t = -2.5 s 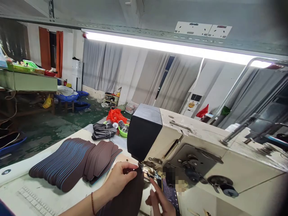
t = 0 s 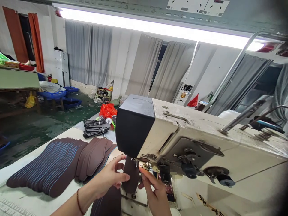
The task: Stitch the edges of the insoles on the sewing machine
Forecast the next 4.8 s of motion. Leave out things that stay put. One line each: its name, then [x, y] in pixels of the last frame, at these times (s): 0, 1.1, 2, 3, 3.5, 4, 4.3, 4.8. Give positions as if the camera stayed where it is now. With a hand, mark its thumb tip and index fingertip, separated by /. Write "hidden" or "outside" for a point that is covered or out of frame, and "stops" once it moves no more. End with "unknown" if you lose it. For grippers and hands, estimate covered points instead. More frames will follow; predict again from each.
brown insole: [130, 168] [106, 185] [122, 198] [127, 164] [126, 161] [126, 159] [102, 145] [97, 161]
brown insole: [107, 204] [107, 204] [107, 204] [107, 204] [107, 204] [112, 208] [105, 207] [106, 215]
left hand: [130, 177]/[130, 159] [127, 163]/[127, 158] [128, 204]/[129, 167] [135, 161]/[128, 149] unknown
right hand: [144, 176]/[140, 169] [143, 177]/[139, 168] [143, 176]/[138, 169] [143, 176]/[138, 168] [143, 178]/[139, 169] [106, 205]/[120, 186] [111, 210]/[120, 187] [118, 198]/[122, 189]

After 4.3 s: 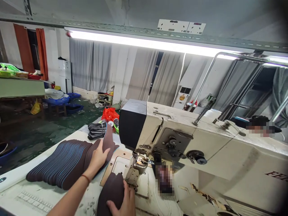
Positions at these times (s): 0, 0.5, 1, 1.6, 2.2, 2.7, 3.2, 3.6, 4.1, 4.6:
brown insole: [108, 142] [106, 151] stops
brown insole: [111, 197] [113, 197] [119, 184] [123, 178] [121, 175] [121, 176] [131, 161] [131, 156] [112, 155] [112, 172]
left hand: [109, 151]/[107, 144] [120, 177]/[119, 174] [133, 165]/[134, 156] [129, 175]/[130, 160] [128, 173]/[128, 160] [130, 167]/[127, 155] [132, 167]/[127, 155] [131, 165]/[131, 154] [136, 161]/[132, 162] [130, 163]/[130, 159]
right hand: [116, 202]/[124, 181] [122, 187]/[125, 181] [141, 176]/[141, 164] [142, 169]/[138, 163] stops

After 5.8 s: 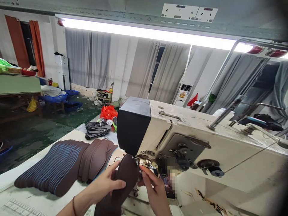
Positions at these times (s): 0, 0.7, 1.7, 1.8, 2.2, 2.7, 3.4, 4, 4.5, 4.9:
brown insole: [119, 189] [130, 161] [128, 154] [128, 153] [99, 159] stops
brown insole: [107, 205] [107, 205] [109, 210] [108, 213] [104, 214] outside [119, 191] [123, 188] [120, 184] [131, 178]
right hand: [143, 173]/[139, 166] [143, 174]/[138, 166] [112, 212]/[122, 189] [113, 215]/[119, 191] [117, 200]/[123, 188] [141, 188]/[139, 179] [143, 175]/[140, 166] stops

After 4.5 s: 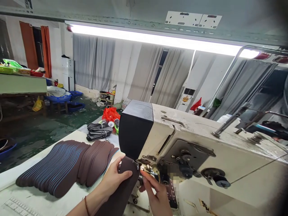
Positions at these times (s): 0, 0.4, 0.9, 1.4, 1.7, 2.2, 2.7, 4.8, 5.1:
brown insole: [121, 190] [131, 183] [132, 168] [122, 158] [107, 165] [106, 193] [127, 197] [129, 157] [129, 156]
brown insole: hidden [103, 214] [103, 214] [103, 214] [103, 214] [103, 214] [103, 214] [103, 214] outside
left hand: [133, 171]/[131, 161] [135, 172]/[131, 163] [130, 180]/[132, 164] [135, 170]/[131, 164] [135, 171]/[132, 173] [129, 171]/[127, 169] [133, 193]/[132, 176] [137, 160]/[135, 153] [133, 155]/[131, 152]
right hand: [144, 178]/[140, 171] [144, 178]/[139, 171] [144, 179]/[140, 170] [144, 178]/[140, 170] [144, 178]/[140, 171] [144, 179]/[140, 170] [144, 177]/[140, 171] [136, 194]/[137, 183] outside/[116, 192]

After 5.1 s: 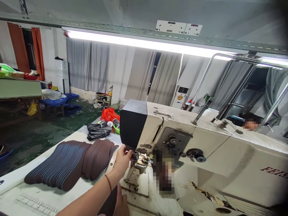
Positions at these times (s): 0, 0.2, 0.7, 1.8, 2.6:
brown insole: [129, 149] [111, 135] [104, 158] stops
brown insole: [110, 203] [112, 196] [119, 197] [122, 178] [123, 171]
left hand: [133, 148]/[131, 146] [113, 147]/[112, 141] [120, 189]/[117, 184] [132, 171]/[133, 157] [132, 166]/[131, 151]
right hand: [106, 213]/[119, 183] [116, 204]/[123, 181] [124, 195]/[127, 191] [143, 168]/[140, 162] [143, 169]/[140, 162]

